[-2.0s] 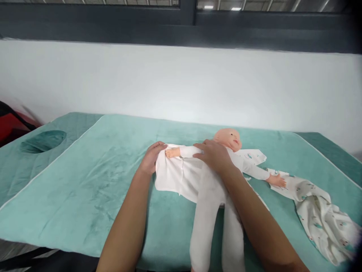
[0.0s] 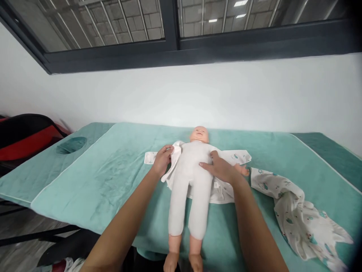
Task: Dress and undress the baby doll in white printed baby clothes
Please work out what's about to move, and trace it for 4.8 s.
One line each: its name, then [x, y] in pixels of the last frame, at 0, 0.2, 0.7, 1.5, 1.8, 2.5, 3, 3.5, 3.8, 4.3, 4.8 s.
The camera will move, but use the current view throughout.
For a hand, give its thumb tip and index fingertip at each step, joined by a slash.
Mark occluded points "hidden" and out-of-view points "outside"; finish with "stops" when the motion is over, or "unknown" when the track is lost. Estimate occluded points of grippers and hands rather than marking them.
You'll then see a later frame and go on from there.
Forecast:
baby doll: [194, 170] [191, 168] [192, 177] [189, 169] [185, 171] [187, 164] [188, 174] [187, 175] [180, 172] stops
white printed baby shirt: [173, 162] [174, 158] [191, 152] [209, 180] [204, 179] [216, 173] [201, 168] [193, 167] [190, 167] [174, 162] [170, 163]
left hand: [175, 148]/[174, 148] [180, 142]/[179, 142] [210, 165]/[213, 159] [209, 149]/[213, 146] [201, 147]/[207, 146] [214, 153]/[215, 148] [200, 139]/[201, 143] [187, 141]/[191, 139] [177, 156]/[176, 152] [180, 142]/[184, 145] [170, 154]/[173, 157]
right hand: [202, 162]/[208, 157] [196, 161]/[202, 150] [197, 159]/[201, 149] [206, 162]/[208, 158] [206, 169]/[208, 168] [225, 148]/[221, 141] [201, 166]/[199, 143] [207, 155]/[203, 156] [205, 156]/[206, 162] [200, 161]/[204, 170] [198, 172]/[195, 173]

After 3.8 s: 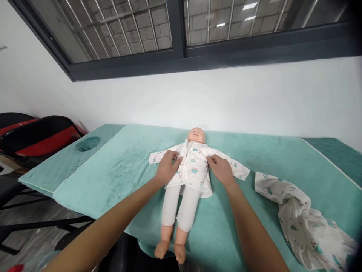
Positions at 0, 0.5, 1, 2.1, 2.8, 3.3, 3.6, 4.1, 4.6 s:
white printed baby shirt: [192, 166] [184, 163] [182, 163] [192, 161] stops
white printed baby pants: [301, 218] [301, 218] [301, 218] [195, 196] [174, 231] [179, 214] [169, 216] [184, 271] [181, 245]
left hand: [181, 157]/[180, 153] [184, 144]/[188, 147] [174, 155]/[178, 157] [169, 244]/[175, 192] [137, 263]/[122, 225] [132, 240]/[143, 232] [98, 207]/[105, 196] [110, 264]/[137, 234] [133, 271]/[152, 236]
right hand: [208, 157]/[209, 164] [203, 162]/[206, 171] [200, 173]/[198, 173] [185, 189]/[183, 186] [165, 251]/[126, 243] [174, 226]/[178, 195] unknown

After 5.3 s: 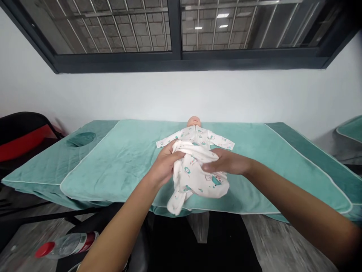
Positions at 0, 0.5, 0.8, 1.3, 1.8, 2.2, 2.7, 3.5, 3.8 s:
white printed baby pants: [195, 174] [197, 180] [194, 180] [197, 203] [200, 201] [199, 188] [196, 175] [196, 170] [193, 172]
left hand: [190, 154]/[188, 148] [189, 159]/[191, 148] [191, 160]/[192, 155] [200, 189]/[198, 187] [202, 189]/[200, 188] [204, 166]/[200, 166] [198, 150]/[196, 150] [182, 151]/[181, 153] [183, 152]/[182, 153]
right hand: [205, 172]/[201, 174] [207, 156]/[193, 161] [203, 165]/[194, 165] [208, 188]/[207, 190] [208, 183]/[206, 183] [212, 169]/[212, 169] [208, 153]/[208, 153] [216, 152]/[208, 151] [202, 149]/[196, 148]

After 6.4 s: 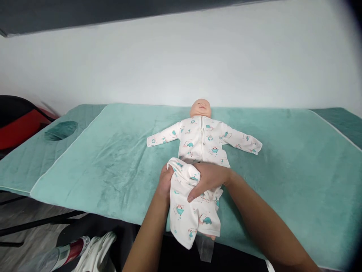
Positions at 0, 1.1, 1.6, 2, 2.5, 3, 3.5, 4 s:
white printed baby shirt: [202, 140] [202, 140] [202, 140] [202, 140] [202, 140] [205, 137] [226, 145] [226, 140]
white printed baby pants: [191, 206] [201, 222] [203, 224] [202, 225] [202, 213] stops
right hand: [192, 200]/[183, 183] [190, 205]/[188, 197] [191, 209]/[185, 198] [204, 204]/[194, 192] [216, 163]/[215, 163] [213, 152]/[217, 142] [256, 146]/[253, 143] [223, 176]/[221, 176]

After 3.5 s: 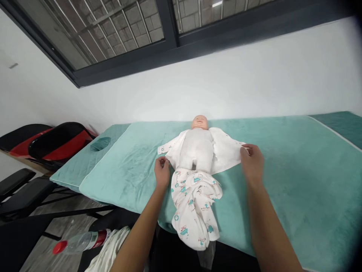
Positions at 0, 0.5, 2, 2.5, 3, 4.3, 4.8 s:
baby doll: [196, 156] [196, 156] [196, 156] [196, 156] [196, 156] [194, 144] [194, 145]
white printed baby shirt: [215, 149] [209, 134] stops
white printed baby pants: [195, 206] [195, 204] [191, 183] [190, 177] [191, 175] [188, 170] [192, 172]
left hand: [167, 160]/[165, 158] [175, 170]/[177, 171] [183, 145]/[183, 147] [182, 138]/[182, 141] [182, 147]/[183, 147] [181, 147]/[183, 143] [180, 148]/[178, 146]
right hand: [242, 150]/[241, 148] [213, 174]/[212, 175] [208, 143]/[212, 143] [206, 136]/[209, 139] [208, 142]/[212, 149] [201, 145]/[202, 145] [203, 145]/[205, 146]

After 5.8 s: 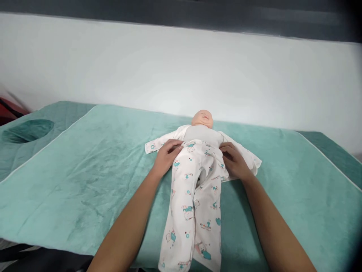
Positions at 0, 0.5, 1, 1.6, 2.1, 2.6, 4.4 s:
baby doll: [198, 156] [198, 156] [198, 156] [198, 156] [198, 156] [201, 154] [203, 150]
white printed baby pants: [195, 196] [197, 196] [195, 195] [194, 191] [196, 191] [197, 190] [200, 190]
left hand: [182, 147]/[185, 144] [185, 139]/[185, 145] [185, 142]/[186, 144] [183, 133]/[184, 134] [179, 145]/[182, 144] [184, 155]/[186, 149] unknown
right hand: [220, 156]/[217, 155] [223, 143]/[222, 142] [219, 142]/[217, 140] [215, 134]/[220, 139] [223, 142]/[223, 142] [218, 157]/[213, 149] [215, 152]/[210, 151]

